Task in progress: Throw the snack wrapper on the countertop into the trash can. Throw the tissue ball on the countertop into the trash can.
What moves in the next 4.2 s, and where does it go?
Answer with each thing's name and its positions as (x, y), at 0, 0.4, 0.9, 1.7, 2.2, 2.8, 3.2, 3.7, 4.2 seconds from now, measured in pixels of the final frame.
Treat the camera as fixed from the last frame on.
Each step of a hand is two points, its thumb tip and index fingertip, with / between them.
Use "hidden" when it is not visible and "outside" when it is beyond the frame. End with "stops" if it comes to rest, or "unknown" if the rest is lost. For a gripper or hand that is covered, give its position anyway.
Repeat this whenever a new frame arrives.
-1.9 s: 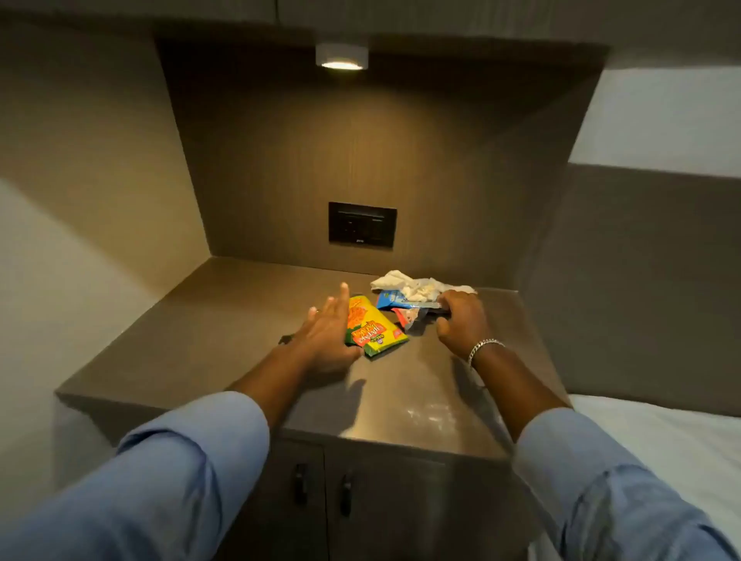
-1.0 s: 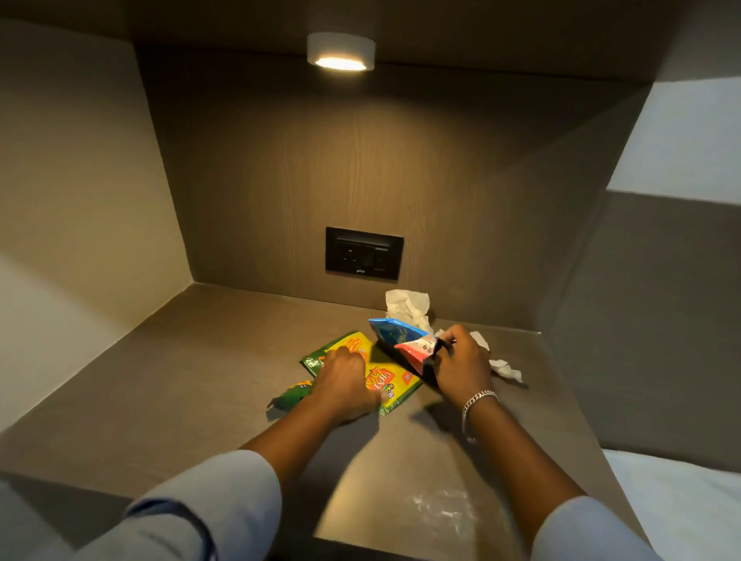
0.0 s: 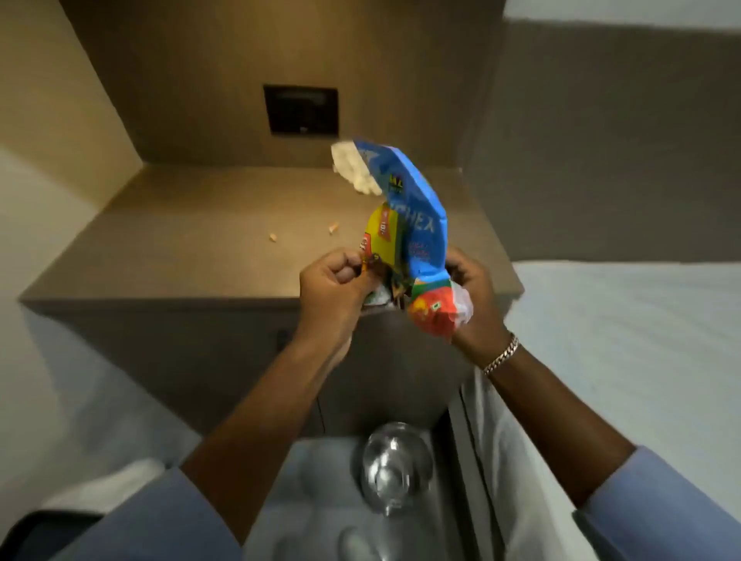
yellow and green snack wrapper: (382, 241) (406, 426) (405, 466) (405, 466) (405, 466) (405, 466) (405, 466) hidden hidden
blue and red snack wrapper: (419, 237) (427, 443) (397, 475) stops
crumpled white tissues: (353, 168) (353, 168) (353, 168) (353, 168) (367, 172) (405, 207) (419, 387) (402, 483) (380, 471)
left hand: (380, 274)/(370, 272) (411, 456)/(412, 446) (376, 447)/(383, 448) (390, 192)/(385, 167) (377, 179)/(371, 175) (405, 203)/(412, 197) (421, 392)/(421, 380) (393, 457)/(394, 451) (331, 325)/(370, 331)
right hand: (408, 295)/(414, 247) (421, 472)/(417, 451) (427, 484)/(420, 457) (433, 202)/(422, 172) (403, 188)/(389, 177) (419, 209)/(413, 200) (435, 392)/(427, 379) (418, 464)/(410, 453) (415, 302)/(386, 314)

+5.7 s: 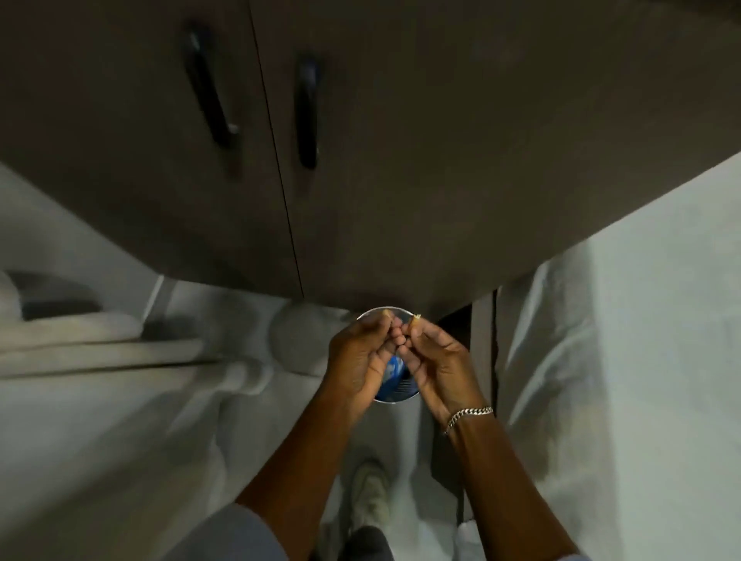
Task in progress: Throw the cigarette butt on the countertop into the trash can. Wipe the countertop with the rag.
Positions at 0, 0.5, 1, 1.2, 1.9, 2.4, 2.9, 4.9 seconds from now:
folded green rag: outside outside outside outside (402, 350) (518, 344) outside (402, 364)
metal mesh trash can: (390, 355) (390, 355) (390, 355) (390, 355) (383, 358) (395, 377) (536, 259) (387, 370)
left hand: (391, 327)/(397, 321) (202, 438)/(216, 413) outside outside (355, 366)/(345, 370) (366, 390)/(352, 366) (422, 348)/(405, 303) (361, 387)/(343, 362)
right hand: (409, 335)/(402, 323) (314, 389)/(303, 383) outside outside (412, 373)/(415, 340) (547, 380)/(534, 324) outside (409, 388)/(401, 351)

